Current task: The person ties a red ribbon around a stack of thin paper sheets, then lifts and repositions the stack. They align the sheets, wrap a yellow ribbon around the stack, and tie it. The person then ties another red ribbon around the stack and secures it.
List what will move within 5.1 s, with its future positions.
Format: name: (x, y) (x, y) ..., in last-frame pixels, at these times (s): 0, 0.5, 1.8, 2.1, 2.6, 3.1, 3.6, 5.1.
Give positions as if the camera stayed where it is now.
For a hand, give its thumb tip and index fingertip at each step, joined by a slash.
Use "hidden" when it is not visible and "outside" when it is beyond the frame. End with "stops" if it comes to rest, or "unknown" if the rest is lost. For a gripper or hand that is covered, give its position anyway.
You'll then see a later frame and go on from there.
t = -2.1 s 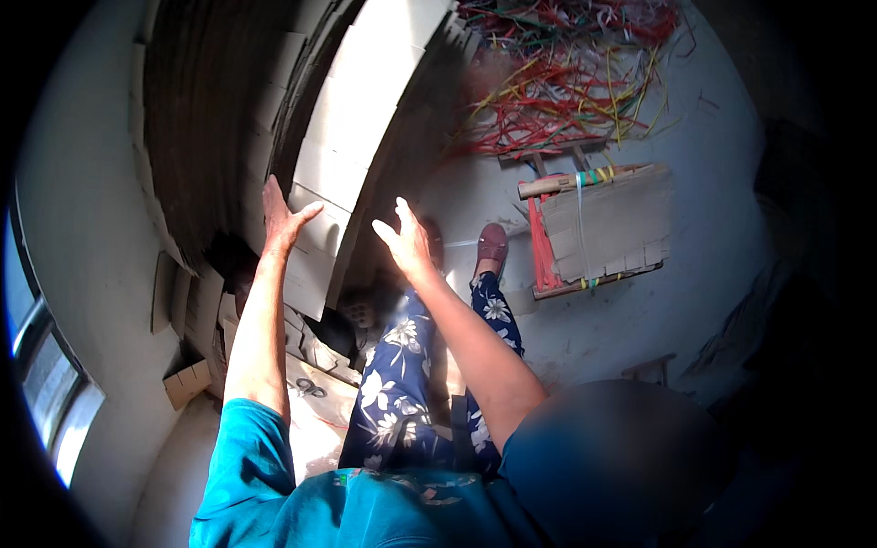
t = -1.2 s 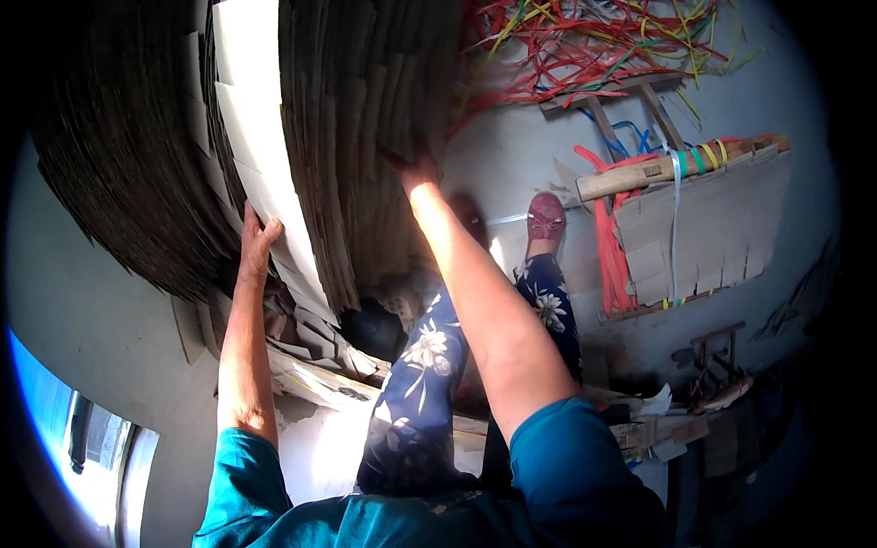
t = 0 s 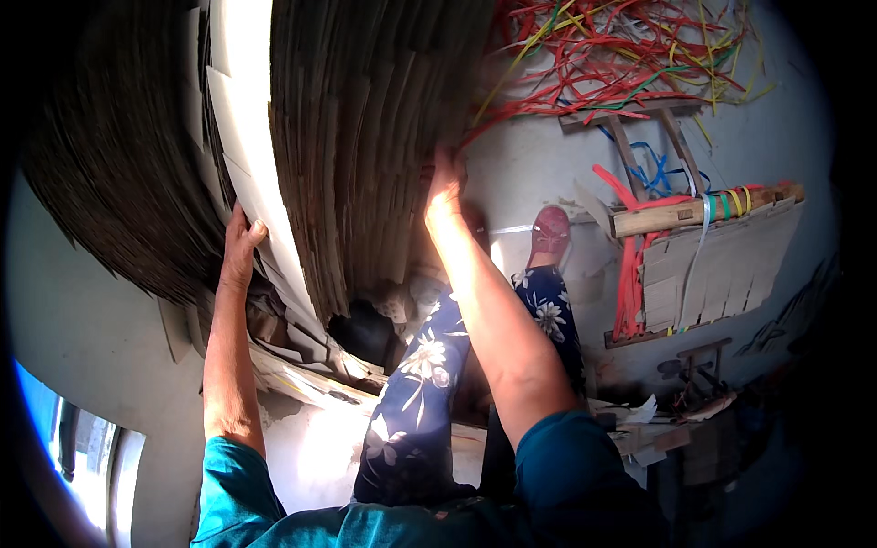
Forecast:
stack of slotted cardboard sheets: (326, 123) (333, 135) (559, 298) (490, 480) (289, 509) (410, 504) (464, 438) (453, 435)
left hand: (264, 225)/(253, 188) (267, 223)/(259, 186) (381, 536)/(275, 412) outside outside (450, 522)/(445, 504) (499, 465)/(503, 443) (489, 455)/(497, 441)
right hand: (444, 142)/(440, 142) (445, 149)/(441, 153) (522, 220)/(484, 204) (330, 443)/(328, 335) (254, 502)/(260, 470) (366, 512)/(371, 507) (418, 445)/(428, 432) (437, 457)/(417, 456)

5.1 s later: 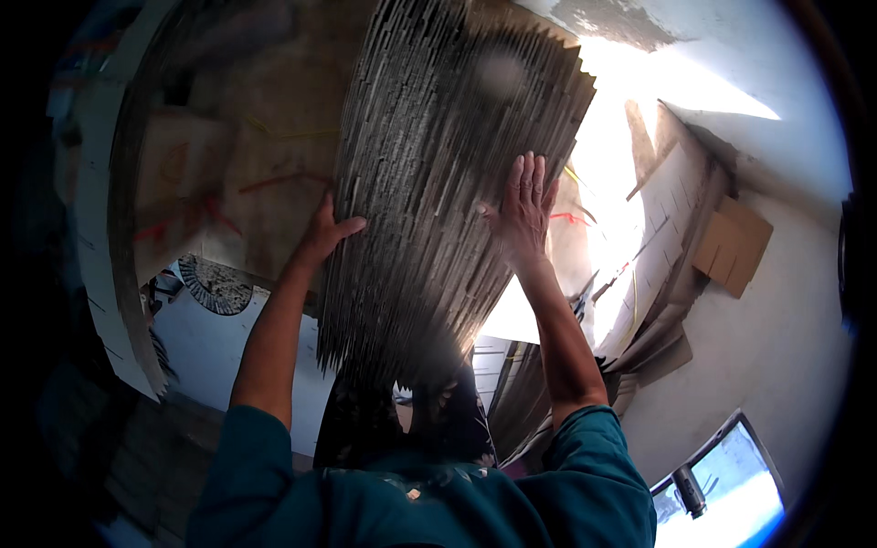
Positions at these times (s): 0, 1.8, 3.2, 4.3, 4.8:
stack of slotted cardboard sheets: (441, 192) (446, 177) (452, 177) (445, 176) (453, 188)
left hand: (363, 225)/(348, 188) (362, 215)/(355, 168) (372, 199)/(351, 143) (358, 185)/(322, 133) (385, 224)/(344, 166)
right hand: (472, 206)/(519, 158) (372, 179)/(373, 123) (396, 205)/(395, 154) stops

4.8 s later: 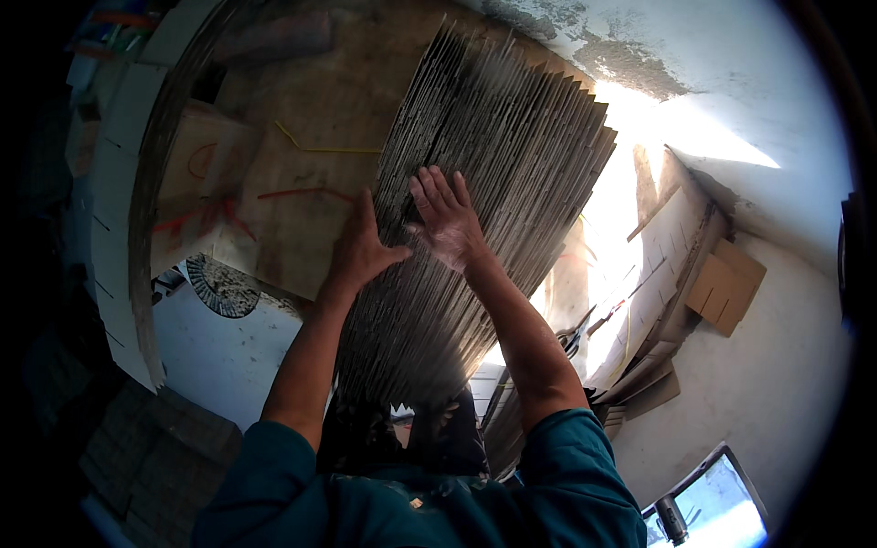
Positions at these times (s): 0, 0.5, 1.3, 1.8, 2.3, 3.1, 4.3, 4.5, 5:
stack of slotted cardboard sheets: (466, 219) (453, 217) (460, 211) (469, 206) (464, 209) (476, 216) (468, 219) (460, 214) (433, 226)
left hand: (398, 248)/(364, 188) (390, 250)/(349, 182) (400, 222)/(366, 157) (413, 240)/(380, 159) (401, 227)/(374, 156) (419, 251)/(382, 184) (407, 247)/(364, 179) (403, 244)/(360, 177) (383, 231)/(342, 179)
right hand: (411, 228)/(416, 179) (420, 238)/(430, 194) (423, 232)/(435, 198) (436, 229)/(434, 195) (435, 228)/(437, 200) (438, 223)/(439, 196) (439, 237)/(470, 192) (486, 240)/(530, 208) (480, 262)/(501, 232)

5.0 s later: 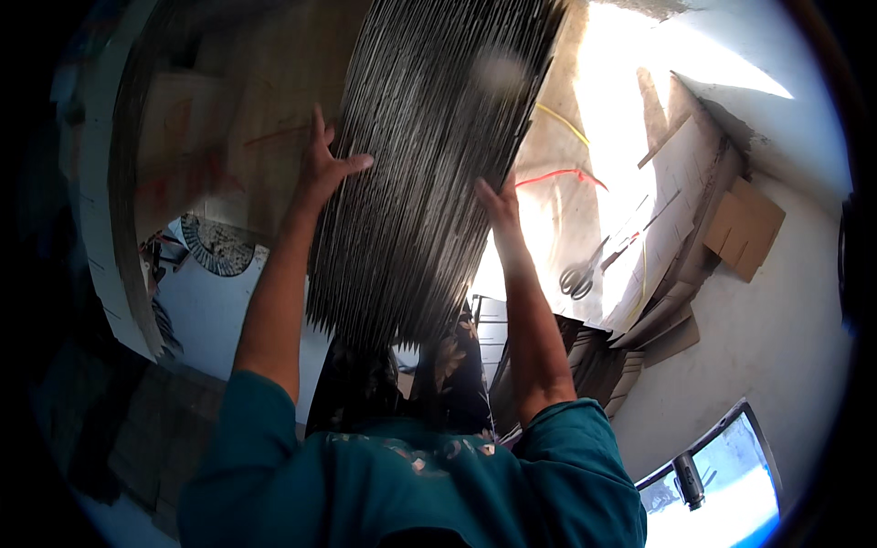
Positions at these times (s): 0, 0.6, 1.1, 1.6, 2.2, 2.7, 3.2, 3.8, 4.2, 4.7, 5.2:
stack of slotted cardboard sheets: (422, 151) (430, 142) (456, 92) (457, 90) (464, 103) (451, 141) (461, 153) (435, 186) (455, 149) (467, 132) (465, 114)
left hand: (368, 160)/(323, 115) (359, 189)/(350, 144) (377, 86)/(354, 62) (395, 97)/(380, 80) (409, 84)/(402, 70) (401, 111)/(386, 90) (425, 133)/(407, 116) (415, 154)/(401, 127) (411, 161)/(391, 111) (406, 166)/(385, 119) (404, 167)/(384, 126)
right hand: (477, 185)/(498, 154) (492, 189)/(485, 168) (555, 112)/(535, 99) (538, 103)/(514, 97) (561, 90)/(532, 87) (551, 106)/(524, 96) (552, 118)/(531, 112) (538, 142)/(521, 138) (536, 153)/(518, 150) (543, 136)/(572, 124) (506, 36)/(552, 5)

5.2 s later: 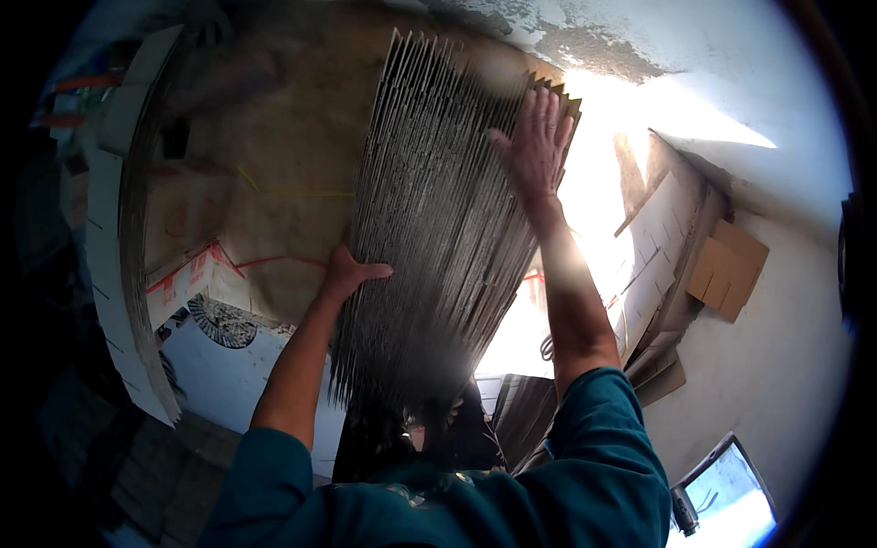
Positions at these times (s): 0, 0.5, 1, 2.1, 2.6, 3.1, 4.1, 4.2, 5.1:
right hand: (484, 135)/(530, 95) (384, 194)/(391, 133) (399, 295)/(407, 233) (579, 147)/(576, 146) (581, 151)/(595, 138) (587, 160)/(586, 140) (575, 140)/(581, 132) (573, 139)/(577, 127) (556, 126)/(571, 115)

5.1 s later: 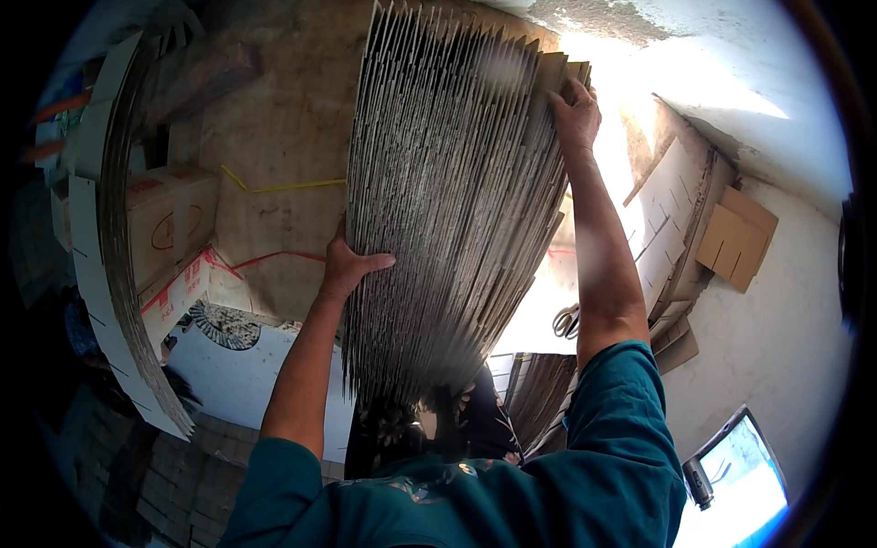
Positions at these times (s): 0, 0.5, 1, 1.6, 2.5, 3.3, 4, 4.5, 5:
right hand: (550, 92)/(565, 79) (526, 82)/(549, 85) (544, 86)/(543, 65) (506, 74)/(532, 78) (516, 77)/(499, 62) (512, 66)/(480, 42) (491, 59)/(449, 35) (474, 58)/(428, 40) (459, 55)/(391, 38)

